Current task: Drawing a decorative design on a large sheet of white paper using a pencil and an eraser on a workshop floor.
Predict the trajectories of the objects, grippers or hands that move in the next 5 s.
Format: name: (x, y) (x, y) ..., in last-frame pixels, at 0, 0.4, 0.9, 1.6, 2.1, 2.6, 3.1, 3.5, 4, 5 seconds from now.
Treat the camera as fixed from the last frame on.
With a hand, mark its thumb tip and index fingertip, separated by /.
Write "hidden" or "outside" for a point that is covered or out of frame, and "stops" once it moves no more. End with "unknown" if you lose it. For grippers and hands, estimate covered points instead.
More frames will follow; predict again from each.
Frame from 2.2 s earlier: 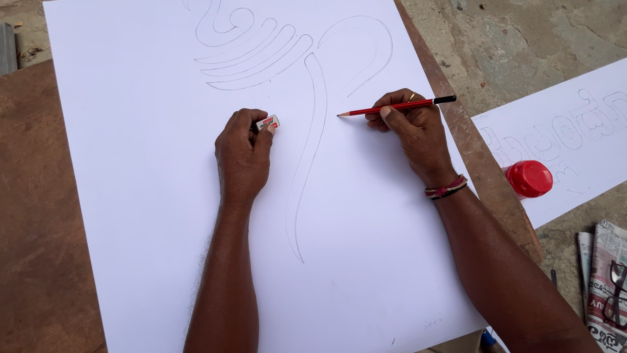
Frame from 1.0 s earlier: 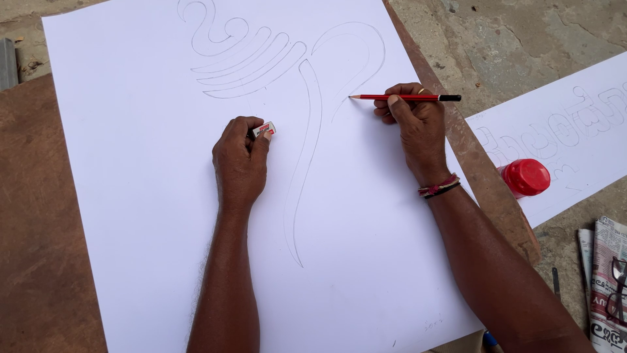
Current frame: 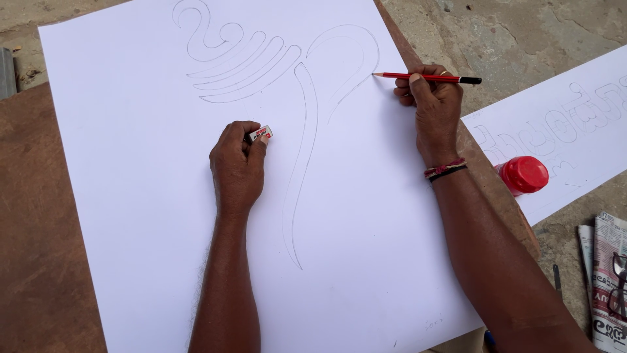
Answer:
red and black pencil: (426, 77) (397, 103) (386, 107) (387, 96) (394, 87) (410, 75) (401, 81) (392, 87) (386, 94) (402, 84)
right hand: (414, 75)/(410, 74) (387, 101)/(382, 101) (373, 110)/(369, 110) (374, 98)/(366, 101) (381, 86)/(375, 87) (400, 71)/(394, 71) (390, 79)/(384, 80) (381, 87)/(374, 88) (374, 95)/(369, 97) (388, 85)/(382, 86)

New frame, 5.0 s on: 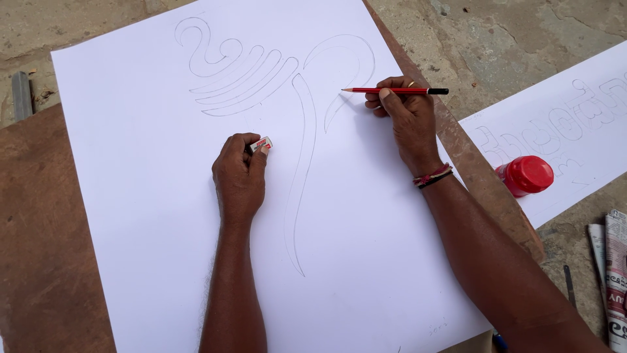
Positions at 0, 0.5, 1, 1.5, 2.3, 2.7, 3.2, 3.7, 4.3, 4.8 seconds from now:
red and black pencil: (395, 90) (427, 87) (424, 60) (390, 58) (447, 55) (420, 197) (518, 136) (472, 314) (384, 336) (316, 184)
small white and red eraser: (261, 145) (261, 145) (261, 146) (158, 187) (181, 218) (246, 263) (251, 274) (180, 135) (190, 157) (191, 157)
large white sheet with decorative sketch: (265, 183) (265, 183) (265, 183) (273, 180) (280, 165) (231, 171) (224, 158) (312, 104) (314, 110) (327, 107)
left hand: (262, 149)/(259, 143) (263, 148)/(260, 143) (264, 148)/(261, 144) (171, 188)/(169, 184) (178, 222)/(174, 212) (243, 267)/(242, 255) (247, 280)/(246, 270) (181, 143)/(178, 141) (178, 162)/(174, 155) (189, 164)/(185, 155)
right hand: (380, 92)/(375, 93) (416, 79)/(409, 80) (415, 51)/(410, 45) (373, 68)/(388, 55) (427, 74)/(441, 48) (418, 193)/(424, 169) (490, 153)/(500, 134) (448, 310)/(453, 289) (361, 352)/(349, 336) (295, 183)/(289, 181)

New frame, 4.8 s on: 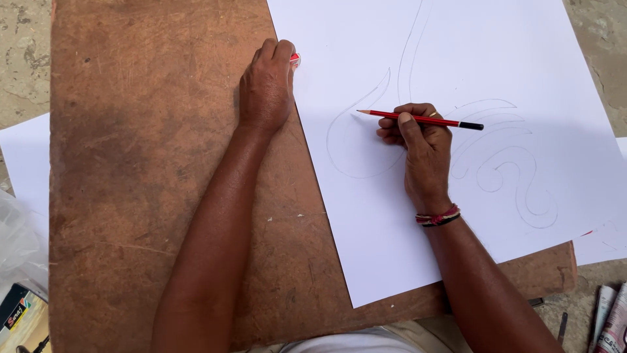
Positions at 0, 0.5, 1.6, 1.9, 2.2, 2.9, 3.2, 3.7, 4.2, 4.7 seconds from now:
red and black pencil: (419, 119) (403, 120) (392, 127) (391, 129) (393, 134) (401, 144) (407, 150) (428, 158) (409, 202) (414, 202)
small white and red eraser: (294, 60) (305, 68) (308, 65) (308, 64) (309, 64) (309, 63) (311, 62) (312, 63) (344, 104) (342, 118)
left hand: (288, 66)/(291, 54) (293, 75)/(298, 64) (296, 73)/(301, 60) (297, 72)/(302, 59) (298, 71)/(302, 57) (301, 67)/(303, 55) (304, 67)/(305, 54) (304, 67)/(307, 52) (345, 105)/(343, 95) (338, 125)/(339, 114)
right hand: (402, 110)/(391, 109) (383, 116)/(379, 114) (374, 125)/(368, 125) (372, 129)/(368, 130) (373, 134)/(369, 135) (383, 147)/(376, 147) (389, 153)/(382, 154) (409, 165)/(402, 165) (392, 221)/(393, 188) (396, 223)/(399, 191)

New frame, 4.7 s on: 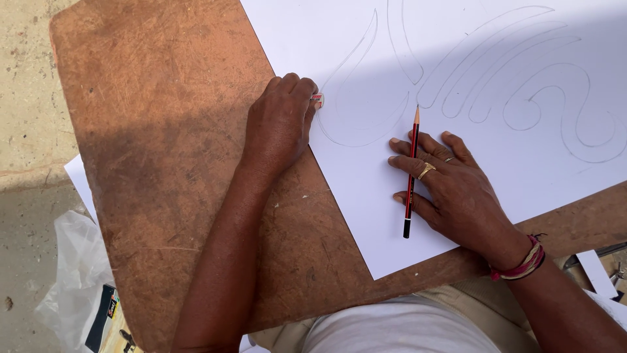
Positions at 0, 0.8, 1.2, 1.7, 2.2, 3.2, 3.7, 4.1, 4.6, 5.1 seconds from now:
red and black pencil: (411, 172) (414, 175) (416, 182) (414, 183) (417, 183) (419, 189) (421, 191) stops
small white and red eraser: (317, 100) (331, 136) (325, 129) (326, 94) (323, 113) (351, 75) (350, 81) (386, 41) (368, 62) (384, 52)
left hand: (315, 108)/(313, 97) (332, 144)/(324, 132) (325, 135)/(319, 123) (324, 97)/(319, 87) (322, 118)/(317, 108) (350, 75)/(348, 67) (348, 85)/(346, 74) (383, 45)/(383, 36) (369, 67)/(367, 59) (386, 51)/(383, 47)
right hand: (396, 199)/(392, 163) (400, 203)/(397, 168) (400, 206)/(399, 173) (401, 208)/(398, 175) (402, 207)/(401, 176) (405, 210)/(401, 177) (406, 212)/(401, 179) (408, 212)/(407, 183) stops

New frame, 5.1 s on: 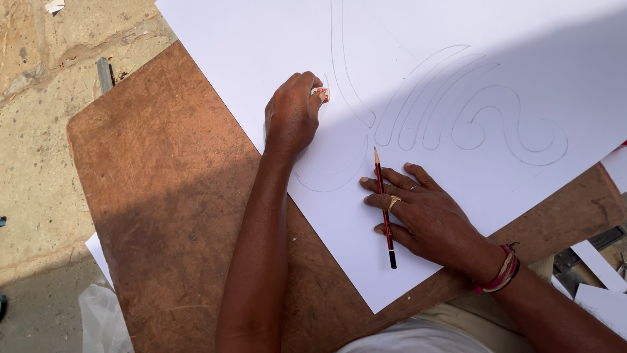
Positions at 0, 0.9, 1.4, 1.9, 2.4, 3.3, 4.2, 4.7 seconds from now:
red and black pencil: (384, 208) (372, 193) (287, 287) (345, 153) (334, 62) (579, 93) outside (578, 50)
small white and red eraser: (320, 94) (240, 119) (233, 125) (243, 123) (241, 123) (240, 124) (259, 170) (227, 209)
large white sheet with decorative sketch: (359, 45) (359, 45) (359, 45) (359, 45) (359, 45) (359, 45) (314, 47) (292, 53)
left hand: (321, 93)/(318, 90) (242, 124)/(244, 117) (233, 128)/(233, 121) (241, 127)/(239, 119) (241, 128)/(239, 120) (240, 128)/(237, 119) (254, 169)/(253, 171) (229, 211)/(225, 202)
right hand: (379, 230)/(369, 203) (365, 217)/(354, 182) (287, 276)/(272, 235) (326, 173)/(319, 151) (319, 64)/(317, 66) (532, 101)/(530, 87) outside (526, 72)/(547, 43)

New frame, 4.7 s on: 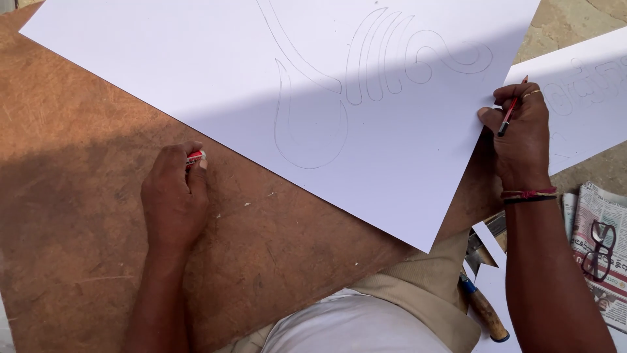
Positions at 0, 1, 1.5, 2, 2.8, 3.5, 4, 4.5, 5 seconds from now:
red and black pencil: (512, 107) (428, 76) (370, 82) (369, 87) (379, 92) (390, 104) (395, 113) (398, 124) (401, 134)
large white sheet with decorative sketch: (289, 29) (175, 74) (183, 74) stops
right hand: (477, 112)/(495, 95) (405, 61)/(400, 47) (347, 85)/(343, 85) (349, 88)/(344, 87) (358, 93)/(352, 93) (369, 106)/(363, 105) (373, 115)/(368, 114) (376, 124)/(369, 124) (378, 135)/(373, 132)

